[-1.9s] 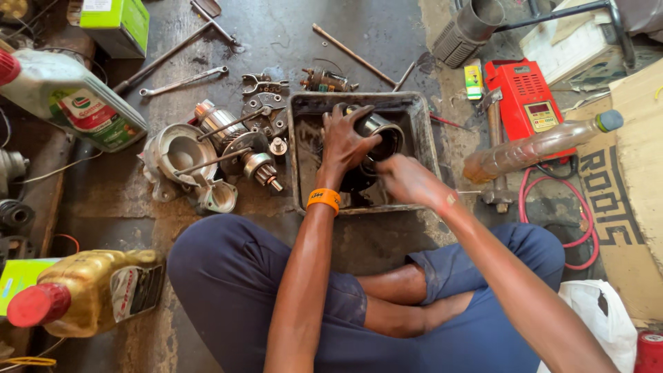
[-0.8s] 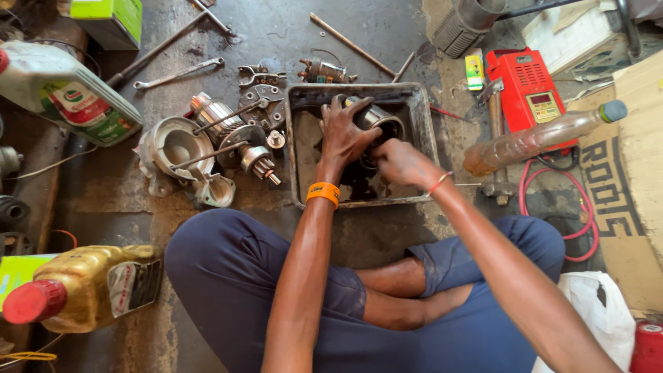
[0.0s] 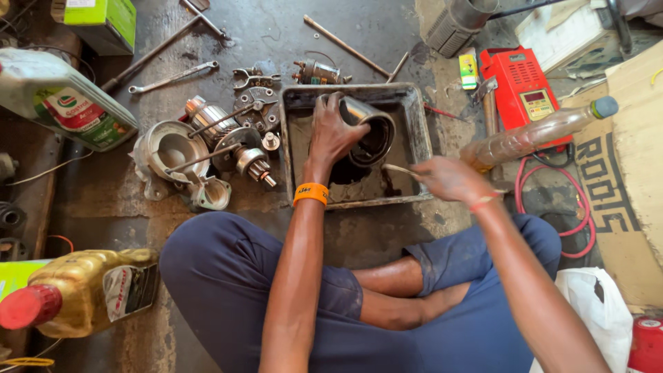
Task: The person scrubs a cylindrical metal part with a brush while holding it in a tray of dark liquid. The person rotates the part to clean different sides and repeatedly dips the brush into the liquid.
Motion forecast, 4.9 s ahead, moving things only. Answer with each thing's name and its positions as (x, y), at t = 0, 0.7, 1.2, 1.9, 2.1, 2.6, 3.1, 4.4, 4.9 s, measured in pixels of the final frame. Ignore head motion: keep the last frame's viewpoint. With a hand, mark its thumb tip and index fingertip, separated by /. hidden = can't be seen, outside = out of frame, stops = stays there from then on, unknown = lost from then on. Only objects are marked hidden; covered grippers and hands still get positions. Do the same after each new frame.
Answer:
small thin-handled scrubbing brush: (406, 172) (404, 170) (374, 143) (378, 151) (374, 153) (380, 152) (408, 183) (357, 163) (366, 169)
left hand: (367, 126)/(340, 88) (365, 119)/(325, 91) (366, 124)/(337, 93) (376, 121)/(347, 88) (376, 127)/(349, 92) (372, 127)/(337, 95) (358, 129)/(339, 93) (363, 130)/(349, 101) (367, 134)/(355, 105)
right hand: (419, 180)/(411, 168) (420, 181)/(411, 167) (382, 158)/(376, 155) (389, 163)/(380, 157) (387, 160)/(381, 161) (400, 164)/(389, 154) (422, 191)/(410, 179) (366, 164)/(363, 167) (371, 176)/(366, 182)

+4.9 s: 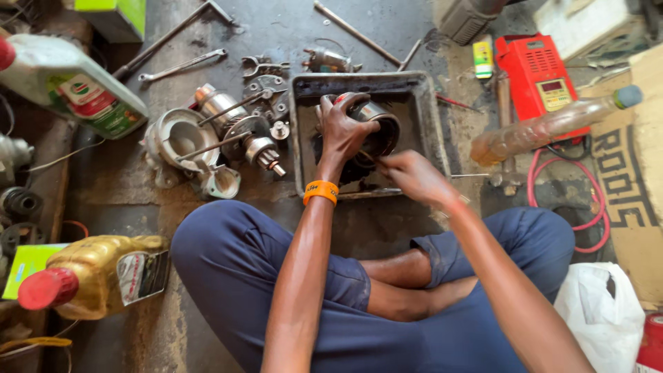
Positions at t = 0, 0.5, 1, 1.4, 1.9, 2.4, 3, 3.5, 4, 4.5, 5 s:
small thin-handled scrubbing brush: (375, 162) (365, 155) (372, 158) (367, 153) (417, 169) (409, 160) (378, 155) (390, 144) (384, 142) (371, 145) (377, 135)
left hand: (377, 126)/(364, 96) (377, 130)/(367, 98) (375, 125)/(364, 95) (380, 125)/(367, 93) (376, 130)/(351, 86) (375, 126)/(355, 84) (372, 118)/(347, 84) (370, 119)/(346, 86) (370, 118)/(346, 85) stops
right hand: (380, 169)/(375, 175) (377, 163)/(371, 167) (378, 167)/(375, 172) (376, 163)/(372, 162) (437, 175)/(427, 167) (412, 167)/(400, 156) (397, 163)/(382, 151) (403, 161)/(392, 150) (390, 158)/(387, 153) (380, 152)/(377, 150) (382, 154)/(383, 151)

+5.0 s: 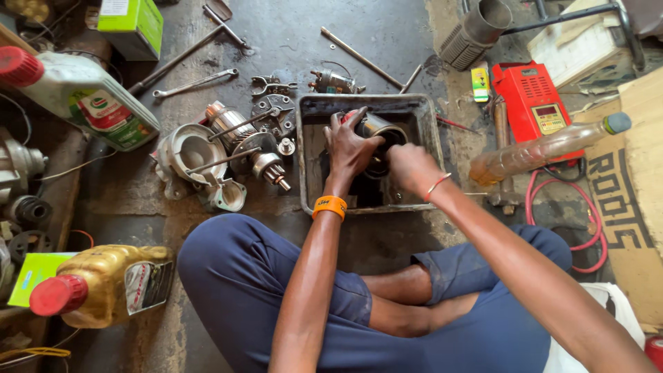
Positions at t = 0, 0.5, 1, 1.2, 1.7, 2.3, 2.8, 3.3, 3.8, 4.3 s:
small thin-handled scrubbing brush: (385, 154) (386, 168) (399, 173) (418, 184) (408, 178) (410, 169) (393, 160) (391, 163) (381, 159) (381, 168)
right hand: (390, 172)/(391, 170) (398, 178)/(389, 173) (420, 192)/(410, 182) (435, 194)/(422, 189) (417, 185)/(405, 172) (434, 186)/(423, 168) (403, 174)/(395, 170) (398, 178)/(390, 174) (387, 171)/(380, 167) (393, 176)/(390, 179)

